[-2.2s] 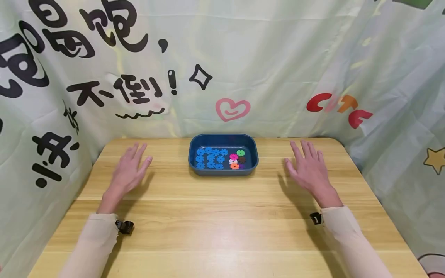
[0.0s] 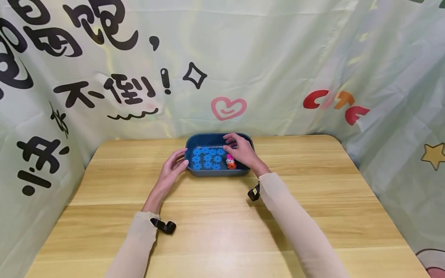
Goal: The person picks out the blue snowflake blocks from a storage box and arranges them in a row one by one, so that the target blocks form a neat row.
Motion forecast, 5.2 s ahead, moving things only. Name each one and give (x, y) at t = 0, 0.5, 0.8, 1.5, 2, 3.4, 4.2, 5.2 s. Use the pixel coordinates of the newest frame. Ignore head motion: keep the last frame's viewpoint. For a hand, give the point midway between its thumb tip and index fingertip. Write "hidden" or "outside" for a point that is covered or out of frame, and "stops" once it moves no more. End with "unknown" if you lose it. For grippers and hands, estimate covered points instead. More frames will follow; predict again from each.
blue snowflake block: (220, 152) (220, 152) (220, 152) (220, 153) (220, 151) (228, 151) (229, 165) (216, 178)
right hand: (227, 143) (225, 147) (224, 151) (223, 152) (223, 151) (229, 151) (231, 166) (218, 180)

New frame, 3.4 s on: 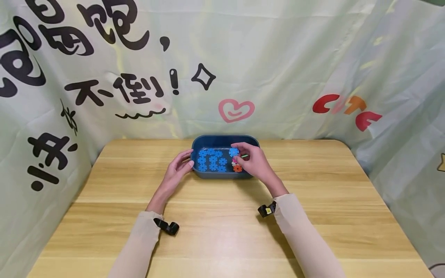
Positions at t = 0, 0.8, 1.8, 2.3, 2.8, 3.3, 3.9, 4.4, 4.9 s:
blue snowflake block: (234, 153) (235, 168) (221, 180) (208, 185) (204, 192) (203, 197) stops
right hand: (236, 153) (238, 169) (224, 182) (211, 186) (207, 194) (206, 197) (206, 196) (208, 183) (220, 163)

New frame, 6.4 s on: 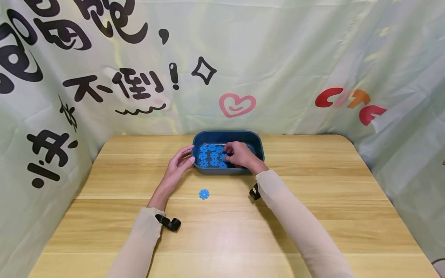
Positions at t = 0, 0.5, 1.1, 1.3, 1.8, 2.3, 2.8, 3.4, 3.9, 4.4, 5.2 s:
blue snowflake block: (223, 157) (224, 157) (225, 151) (227, 148) (228, 149) (231, 148) (236, 151) (235, 159) (233, 165) (227, 174) (220, 187)
right hand: (226, 155) (227, 156) (228, 150) (228, 147) (231, 146) (233, 147) (239, 151) (238, 160) (236, 167) (230, 177) (223, 192)

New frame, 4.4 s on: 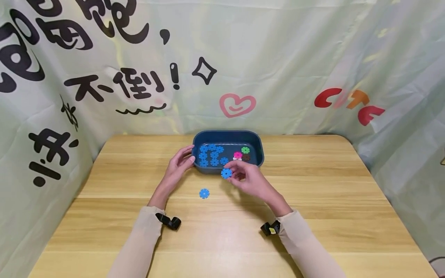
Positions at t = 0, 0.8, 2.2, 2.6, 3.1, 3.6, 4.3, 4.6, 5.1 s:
blue snowflake block: (227, 174) (220, 187) (216, 194) stops
blue snowflake block: (224, 161) (224, 161) (224, 161) (224, 161) (224, 161) (224, 161) (224, 160) (224, 155) (228, 151)
right hand: (230, 176) (223, 191) (220, 193) (221, 174) (230, 158) (228, 158) (227, 160) (228, 154) (233, 148)

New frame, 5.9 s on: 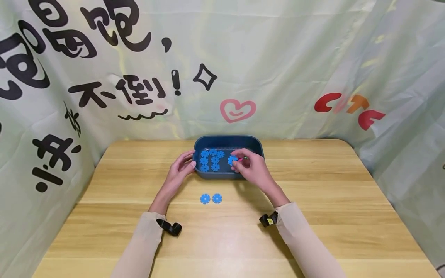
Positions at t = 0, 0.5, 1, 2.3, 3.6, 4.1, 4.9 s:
blue snowflake block: (233, 161) (236, 167) (235, 178) (229, 198) stops
right hand: (236, 160) (238, 169) (237, 181) (231, 200) (235, 185) (234, 164) (228, 152)

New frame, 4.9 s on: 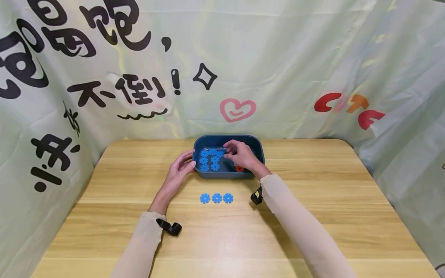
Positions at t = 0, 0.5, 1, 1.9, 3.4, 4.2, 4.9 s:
blue snowflake block: (220, 154) (220, 154) (221, 155) (226, 149) (235, 157) (243, 171) (240, 186)
right hand: (228, 152) (224, 152) (223, 155) (229, 146) (237, 158) (245, 172) (243, 190)

